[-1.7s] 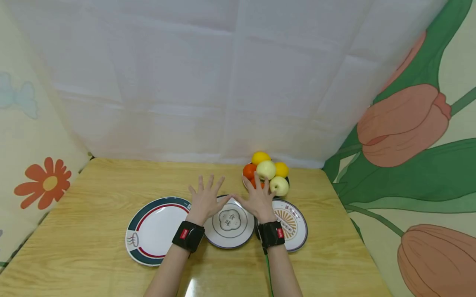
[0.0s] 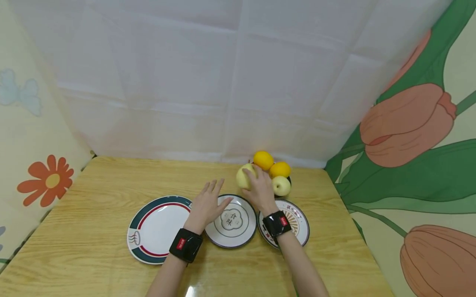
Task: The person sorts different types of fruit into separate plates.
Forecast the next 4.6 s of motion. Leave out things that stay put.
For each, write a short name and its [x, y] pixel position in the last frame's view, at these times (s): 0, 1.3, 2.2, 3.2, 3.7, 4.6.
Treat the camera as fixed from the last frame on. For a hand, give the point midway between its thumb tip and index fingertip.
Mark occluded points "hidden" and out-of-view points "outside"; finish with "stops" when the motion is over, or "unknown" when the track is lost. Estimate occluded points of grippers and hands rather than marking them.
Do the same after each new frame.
pale yellow pear: [246, 177] [170, 206] [149, 214] [146, 217] stops
pale yellow pear: [280, 186] [280, 185] [280, 185] [234, 190] [223, 199] [178, 212]
left hand: [221, 189] [164, 206] [143, 209] [223, 194] [216, 202] [177, 211]
right hand: [236, 180] [269, 180] [271, 185] [224, 199] [218, 208] [253, 179]

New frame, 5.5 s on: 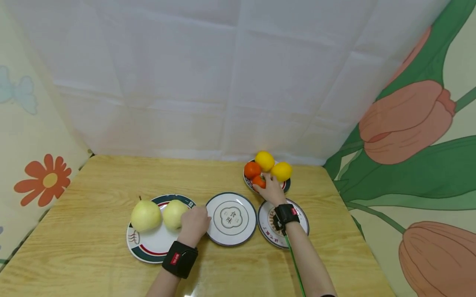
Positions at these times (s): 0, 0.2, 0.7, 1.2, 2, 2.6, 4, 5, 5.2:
red-orange persimmon: [260, 182] [260, 182] [260, 178] [221, 200] stops
red-orange persimmon: [252, 171] [252, 171] [252, 171] [252, 171] [251, 170] [251, 169] [237, 221] stops
right hand: [252, 179] [252, 180] [251, 179] [212, 203] [232, 173] [242, 168] [225, 222] [270, 169] [272, 169]

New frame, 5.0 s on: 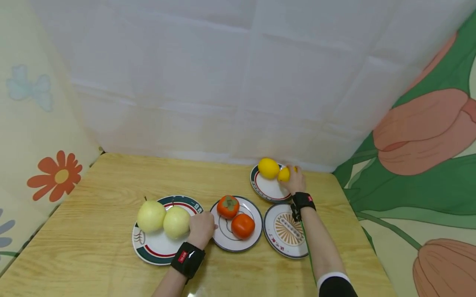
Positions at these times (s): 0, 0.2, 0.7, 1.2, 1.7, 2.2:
yellow lemon: [287, 175] [288, 174] [286, 200] [282, 214] stops
right hand: [278, 174] [279, 174] [276, 200] [271, 215] [270, 178] [260, 162]

